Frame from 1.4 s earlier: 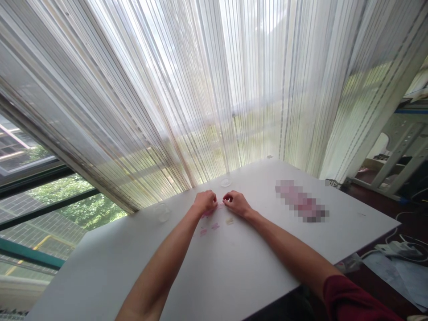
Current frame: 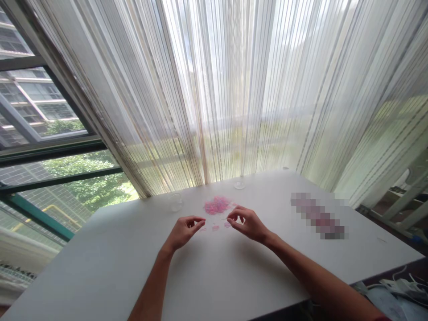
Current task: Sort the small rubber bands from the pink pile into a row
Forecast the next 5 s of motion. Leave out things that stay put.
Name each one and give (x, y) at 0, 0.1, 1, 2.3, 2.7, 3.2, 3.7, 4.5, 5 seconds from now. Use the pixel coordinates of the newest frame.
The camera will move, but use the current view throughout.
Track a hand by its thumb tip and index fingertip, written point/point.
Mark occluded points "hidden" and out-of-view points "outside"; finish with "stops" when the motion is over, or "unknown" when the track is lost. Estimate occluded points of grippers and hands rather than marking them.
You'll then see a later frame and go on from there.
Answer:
small teal rubber band: (205, 220) (207, 224) (221, 231) (190, 221) (186, 231) (186, 235) hidden hidden hidden
left hand: (205, 222)/(206, 223) (207, 225)/(208, 225) (222, 232)/(221, 232) (190, 224)/(189, 223) (185, 233)/(185, 229) (185, 236)/(185, 229) (187, 236)/(186, 230) (185, 235)/(185, 232) (189, 238)/(189, 231)
right hand: (229, 220)/(229, 223) (229, 225)/(228, 227) (225, 234)/(224, 230) (227, 230)/(225, 232) stops

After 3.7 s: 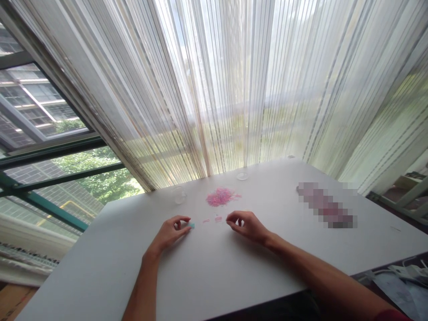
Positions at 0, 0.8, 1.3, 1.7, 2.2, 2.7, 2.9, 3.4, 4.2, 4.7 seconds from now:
small teal rubber band: hidden hidden hidden hidden (226, 220) (226, 223) (225, 223) (224, 222) (187, 220) (190, 227)
left hand: (190, 228)/(190, 222) (188, 226)/(189, 223) (193, 229)/(193, 222) (216, 227)/(218, 217) (224, 224)/(225, 223) (226, 226)/(226, 224) (225, 224)/(225, 223) (222, 224)/(224, 223) (187, 223)/(186, 222) (189, 229)/(188, 230)

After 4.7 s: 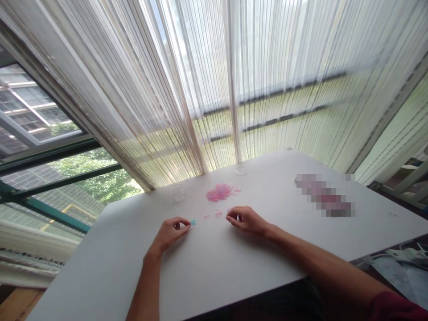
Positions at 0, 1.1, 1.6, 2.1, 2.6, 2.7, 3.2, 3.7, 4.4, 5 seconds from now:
small teal rubber band: hidden hidden hidden hidden hidden hidden (218, 188) (222, 214) (228, 226) (228, 224)
left hand: (190, 226)/(189, 227) (193, 226)/(193, 218) (193, 224)/(194, 219) (190, 218)/(191, 214) (217, 193)/(221, 189) (218, 192)/(222, 189) (218, 189)/(218, 189) (222, 216)/(223, 217) (228, 227)/(229, 227) (227, 226)/(227, 228)
right hand: (228, 219)/(229, 224) (229, 219)/(229, 224) (232, 211)/(231, 214) (246, 184)/(246, 188) (246, 189)/(246, 193) (246, 189)/(245, 193) (246, 190)/(244, 193) (238, 201)/(237, 204) (230, 228)/(231, 229) (233, 226)/(232, 228)

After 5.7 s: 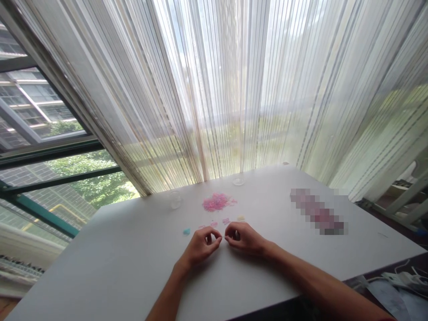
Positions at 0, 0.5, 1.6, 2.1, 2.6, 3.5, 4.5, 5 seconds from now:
small teal rubber band: (223, 236) (223, 236) (222, 234) (205, 225) (186, 229) (185, 233) hidden hidden
left hand: (220, 239)/(221, 240) (221, 238)/(221, 239) (221, 237)/(222, 236) (205, 226)/(205, 228) (186, 230)/(185, 230) (185, 235)/(184, 229) (186, 231)/(186, 227) (195, 209)/(197, 208)
right hand: (228, 239)/(228, 240) (229, 239)/(228, 239) (226, 236)/(225, 237) (227, 236)/(227, 238) (228, 235)/(227, 239) (227, 236)/(227, 239) (227, 233)/(227, 237) (246, 195)/(246, 199)

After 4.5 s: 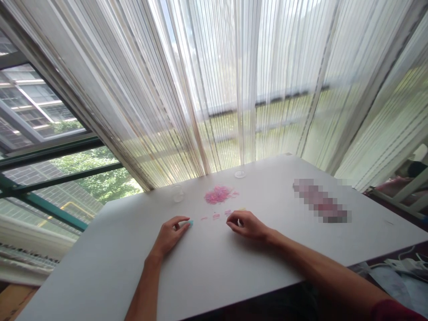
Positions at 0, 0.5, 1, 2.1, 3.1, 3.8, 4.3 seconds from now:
small pink rubber band: hidden hidden hidden hidden (214, 188) (237, 193) (234, 193)
left hand: (189, 224)/(189, 221) (197, 202)/(199, 202) (205, 196)/(207, 193) (207, 191)/(207, 192) (214, 189)/(214, 191) (237, 195)/(236, 196) (229, 191)/(229, 192)
right hand: (229, 225)/(229, 228) (248, 187)/(247, 191) (248, 192)/(248, 195) (248, 192)/(247, 195) (248, 192)/(246, 195) (239, 197)/(236, 193) (241, 196)/(239, 197)

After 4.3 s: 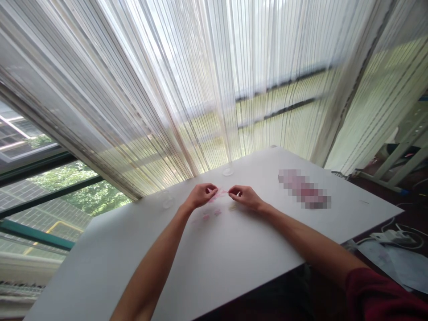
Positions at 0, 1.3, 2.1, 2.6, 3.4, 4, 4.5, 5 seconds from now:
small pink rubber band: (223, 192) (218, 224) (217, 226) stops
left hand: (217, 191)/(218, 191) (217, 224)/(220, 221) (212, 230)/(216, 226) (216, 234)/(218, 229) (214, 231)/(216, 229) stops
right hand: (229, 194)/(228, 195) (219, 226)/(220, 229) stops

